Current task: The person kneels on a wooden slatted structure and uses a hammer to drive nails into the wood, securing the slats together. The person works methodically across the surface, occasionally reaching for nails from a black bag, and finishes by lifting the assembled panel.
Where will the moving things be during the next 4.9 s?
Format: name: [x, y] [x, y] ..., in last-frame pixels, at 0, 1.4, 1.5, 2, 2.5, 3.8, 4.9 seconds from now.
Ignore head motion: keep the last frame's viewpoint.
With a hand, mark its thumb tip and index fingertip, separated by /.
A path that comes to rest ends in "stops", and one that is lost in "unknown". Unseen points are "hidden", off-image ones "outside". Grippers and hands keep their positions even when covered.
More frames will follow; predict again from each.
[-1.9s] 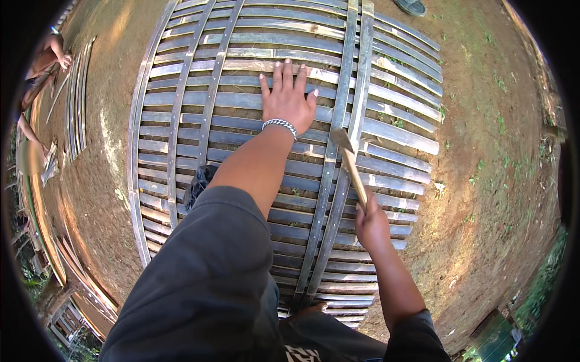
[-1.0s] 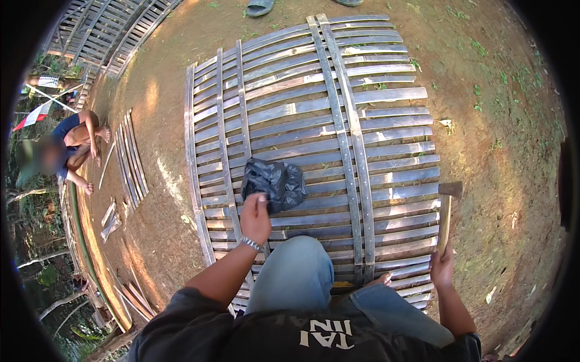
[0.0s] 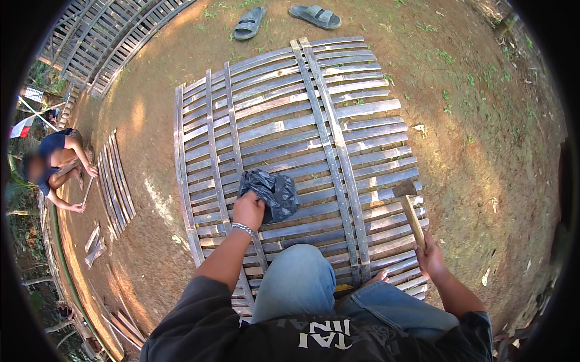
wooden-handled hatchet: [410, 212] [374, 141] [376, 139] [368, 144] [355, 138] [336, 115] [333, 113]
small metal nail: hidden [358, 184] [358, 180] [318, 111] stops
left hand: [259, 199]/[258, 198] [356, 183]/[361, 184] [352, 173]/[354, 176] [319, 112]/[315, 113] stops
right hand: [415, 246]/[420, 230] [360, 183]/[366, 175] [360, 177]/[367, 170] [358, 185]/[364, 178] [354, 170]/[358, 167] [355, 137]/[352, 125] [355, 134]/[351, 120]

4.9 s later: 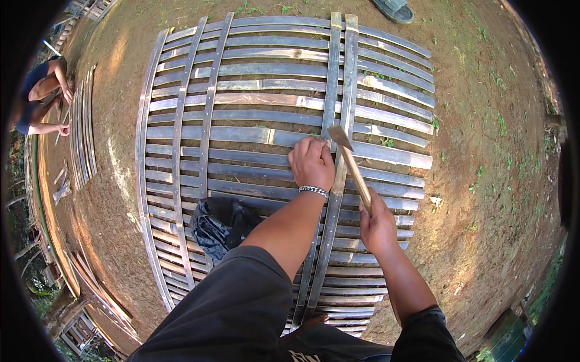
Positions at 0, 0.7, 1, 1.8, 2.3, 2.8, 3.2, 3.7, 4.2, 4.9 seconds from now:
wooden-handled hatchet: [350, 161] [367, 169] [359, 186] [356, 163] [368, 179] [362, 174] [377, 154] [359, 149] [354, 153] [350, 155]
left hand: [325, 146]/[324, 144] [322, 149]/[319, 146] [284, 110]/[269, 91] unknown
right hand: [364, 208]/[369, 186] [367, 222]/[376, 201] [358, 237]/[369, 217] [356, 207]/[363, 187] [362, 234]/[375, 211] [362, 212]/[367, 192] [370, 203]/[380, 181] [381, 196]/[381, 175] [384, 190]/[385, 169] [378, 194]/[380, 172]

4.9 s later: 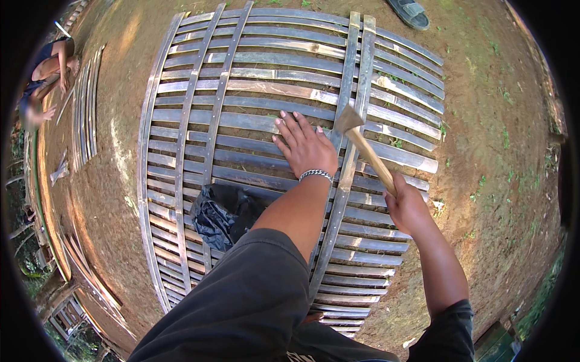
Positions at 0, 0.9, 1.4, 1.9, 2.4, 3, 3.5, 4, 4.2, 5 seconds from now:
wooden-handled hatchet: [363, 148] [435, 114] [450, 172] [365, 166] [380, 260] [381, 253] [387, 255] [415, 205] [416, 136] [394, 32]
black plastic bag of nails: [224, 215] [224, 215] [224, 215] [224, 215] [224, 215] [228, 208] [229, 204] [231, 203] [233, 203] [236, 206]
right hand: [389, 189]/[393, 167] [410, 172]/[421, 154] [404, 191]/[410, 181] [377, 209]/[385, 191] [373, 297]/[383, 282] [378, 296]/[387, 284] [390, 301]/[400, 288] [404, 253]/[414, 237] [408, 186]/[412, 175] [371, 39]/[375, 44]

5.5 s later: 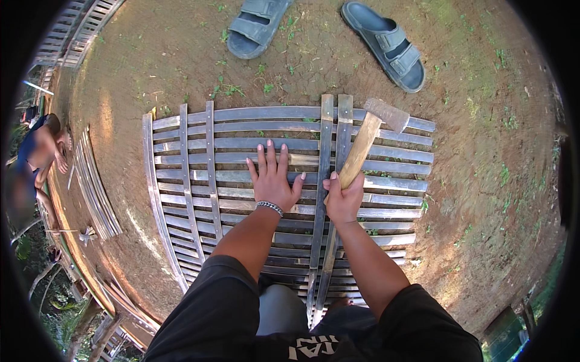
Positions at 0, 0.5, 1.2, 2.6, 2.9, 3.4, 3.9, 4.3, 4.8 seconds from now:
wooden-handled hatchet: [363, 141] [395, 206] [397, 309] [394, 298] [391, 296] [393, 295] [388, 295] [370, 292] [373, 294]
black plastic bag of nails: [251, 292] [251, 292] [244, 306] [222, 241] [208, 215] [211, 226] stops
small metal nail: hidden hidden hidden hidden hidden hidden hidden [304, 265] [298, 252]
left hand: [300, 172]/[281, 142] [261, 266]/[252, 241] [234, 323]/[233, 316] [240, 275]/[241, 271] [215, 240]/[212, 234] [209, 249]/[209, 241] [265, 312]/[260, 307] [302, 266]/[295, 256] [296, 254]/[293, 252]
right hand: [335, 170]/[343, 170] [375, 235]/[382, 221] [376, 322]/[383, 316] [377, 319]/[384, 310] [375, 318]/[382, 309] [375, 317]/[382, 308] [373, 318]/[380, 310] [360, 320]/[366, 311] [361, 321]/[367, 312]

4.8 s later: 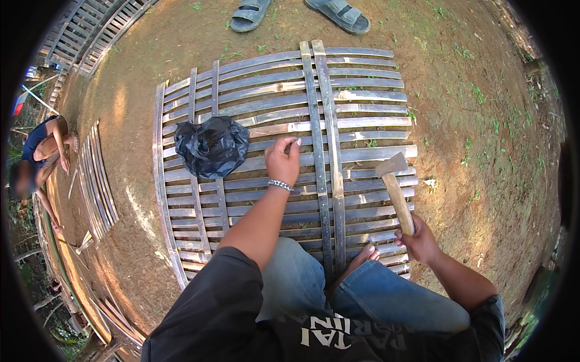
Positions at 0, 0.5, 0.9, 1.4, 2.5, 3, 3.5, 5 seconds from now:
wooden-handled hatchet: [395, 189] [383, 182] [374, 166] [368, 168] [338, 148] [342, 147] [346, 144] [339, 142]
small metal nail: [298, 140] [312, 132] [315, 130] [318, 133] [313, 137] [314, 135] [314, 137] hidden
left hand: [296, 142]/[293, 142] [309, 135]/[307, 132] [313, 132]/[312, 130] [316, 134]/[314, 134] [312, 138]/[310, 139] [313, 137]/[309, 138] [312, 138]/[310, 140] [331, 90]/[330, 74]
right hand: [397, 233]/[399, 222] [390, 223]/[392, 213] [385, 207]/[386, 198] [380, 209]/[381, 198] [362, 178]/[361, 161] [363, 176]/[361, 158] [366, 176]/[363, 158] [370, 165]/[363, 148]

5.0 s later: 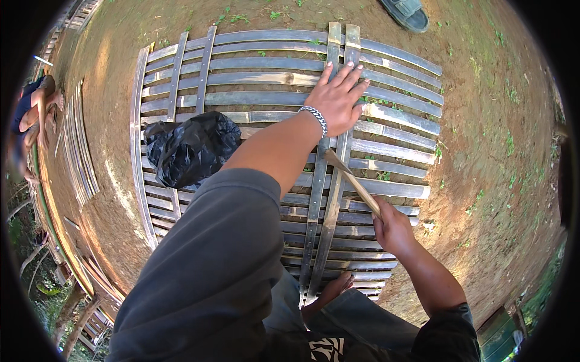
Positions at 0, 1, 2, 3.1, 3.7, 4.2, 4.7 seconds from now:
wooden-handled hatchet: [351, 178] [364, 183] [361, 178] [369, 182] [360, 176] [348, 183] [367, 177]

